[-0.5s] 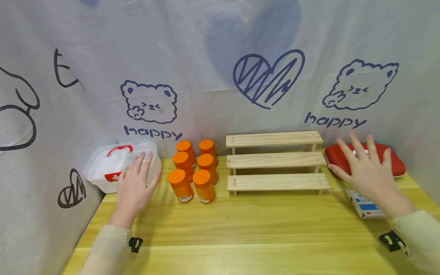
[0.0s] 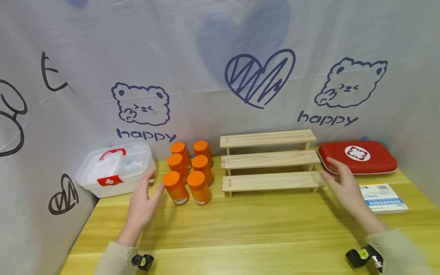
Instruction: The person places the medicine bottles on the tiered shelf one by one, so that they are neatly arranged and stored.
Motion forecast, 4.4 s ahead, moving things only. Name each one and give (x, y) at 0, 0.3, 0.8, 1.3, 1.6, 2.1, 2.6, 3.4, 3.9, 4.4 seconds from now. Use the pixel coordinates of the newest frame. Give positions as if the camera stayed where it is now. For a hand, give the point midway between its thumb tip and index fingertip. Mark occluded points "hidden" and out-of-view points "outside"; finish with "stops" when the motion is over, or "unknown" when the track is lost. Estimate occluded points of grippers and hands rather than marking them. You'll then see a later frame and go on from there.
orange medicine bottle: (175, 188) (175, 188) (175, 188) (174, 188) (170, 170) (208, 141) (226, 129) stops
left hand: (161, 175) (168, 178) (174, 178) (173, 179) (172, 164) (206, 132) (222, 120) (217, 138) (196, 170) (198, 178)
right hand: (317, 162) (314, 167) (307, 174) stops

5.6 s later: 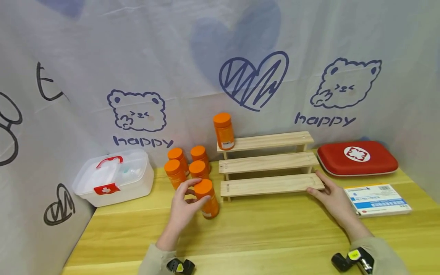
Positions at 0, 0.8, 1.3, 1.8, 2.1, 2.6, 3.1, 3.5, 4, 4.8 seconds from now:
orange medicine bottle: (207, 198) (234, 162) (255, 132) (258, 128) stops
orange medicine bottle: (199, 173) (199, 173) (199, 173) (199, 173) (199, 173) (199, 173) (199, 173) (199, 176) (200, 177) (246, 165)
left hand: (205, 185) (232, 150) (252, 123) (253, 118) (252, 131) (213, 153) (201, 162) (201, 166) (202, 166) (242, 154)

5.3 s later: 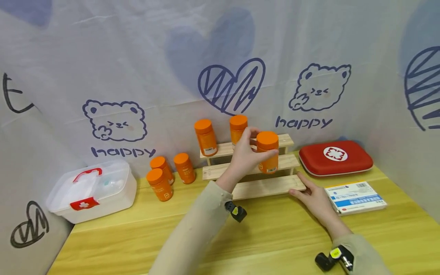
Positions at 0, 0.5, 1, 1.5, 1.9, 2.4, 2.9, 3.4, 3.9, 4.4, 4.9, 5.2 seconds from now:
orange medicine bottle: (267, 152) (280, 129) stops
orange medicine bottle: (159, 185) (159, 185) (159, 185) (159, 185) (159, 185) (159, 185) (158, 184) (160, 184) (169, 175) (202, 161) (207, 160) (208, 159)
left hand: (266, 142) (275, 122) (272, 119) (269, 171) (210, 175) (156, 171) (157, 176) (158, 174) (168, 166) (199, 153) (204, 151) (196, 151)

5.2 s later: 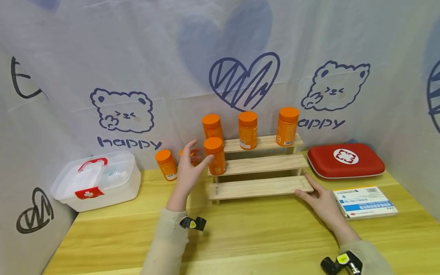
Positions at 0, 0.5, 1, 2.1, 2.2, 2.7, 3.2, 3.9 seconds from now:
orange medicine bottle: (166, 164) (166, 164) (167, 164) (170, 163) (167, 161) (162, 153) (167, 149) (203, 152)
left hand: (203, 147) (164, 152) (166, 158) (165, 154) (163, 152) (158, 144) (162, 141) (196, 145)

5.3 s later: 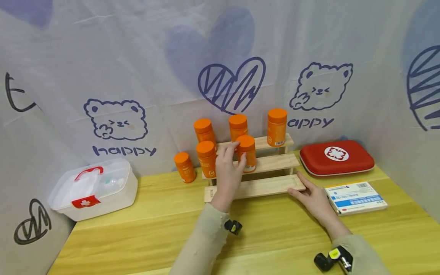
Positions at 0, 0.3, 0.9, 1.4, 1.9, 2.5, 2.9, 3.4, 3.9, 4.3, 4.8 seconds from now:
orange medicine bottle: (185, 167) (185, 167) (185, 167) (185, 167) (185, 167) (173, 153) (183, 146) (255, 163) (287, 152) (287, 149) (282, 149)
left hand: (240, 147) (239, 149) (181, 141) (181, 155) (183, 158) (170, 145) (181, 136) (253, 150) (285, 141) (282, 139) (277, 138)

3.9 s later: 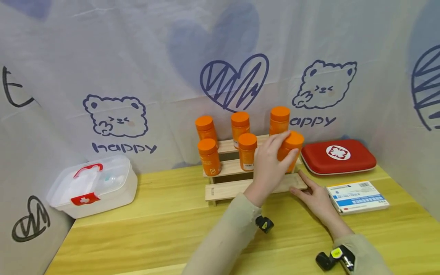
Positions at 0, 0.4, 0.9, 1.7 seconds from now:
left hand: (288, 140) (285, 138) (280, 136) (233, 176)

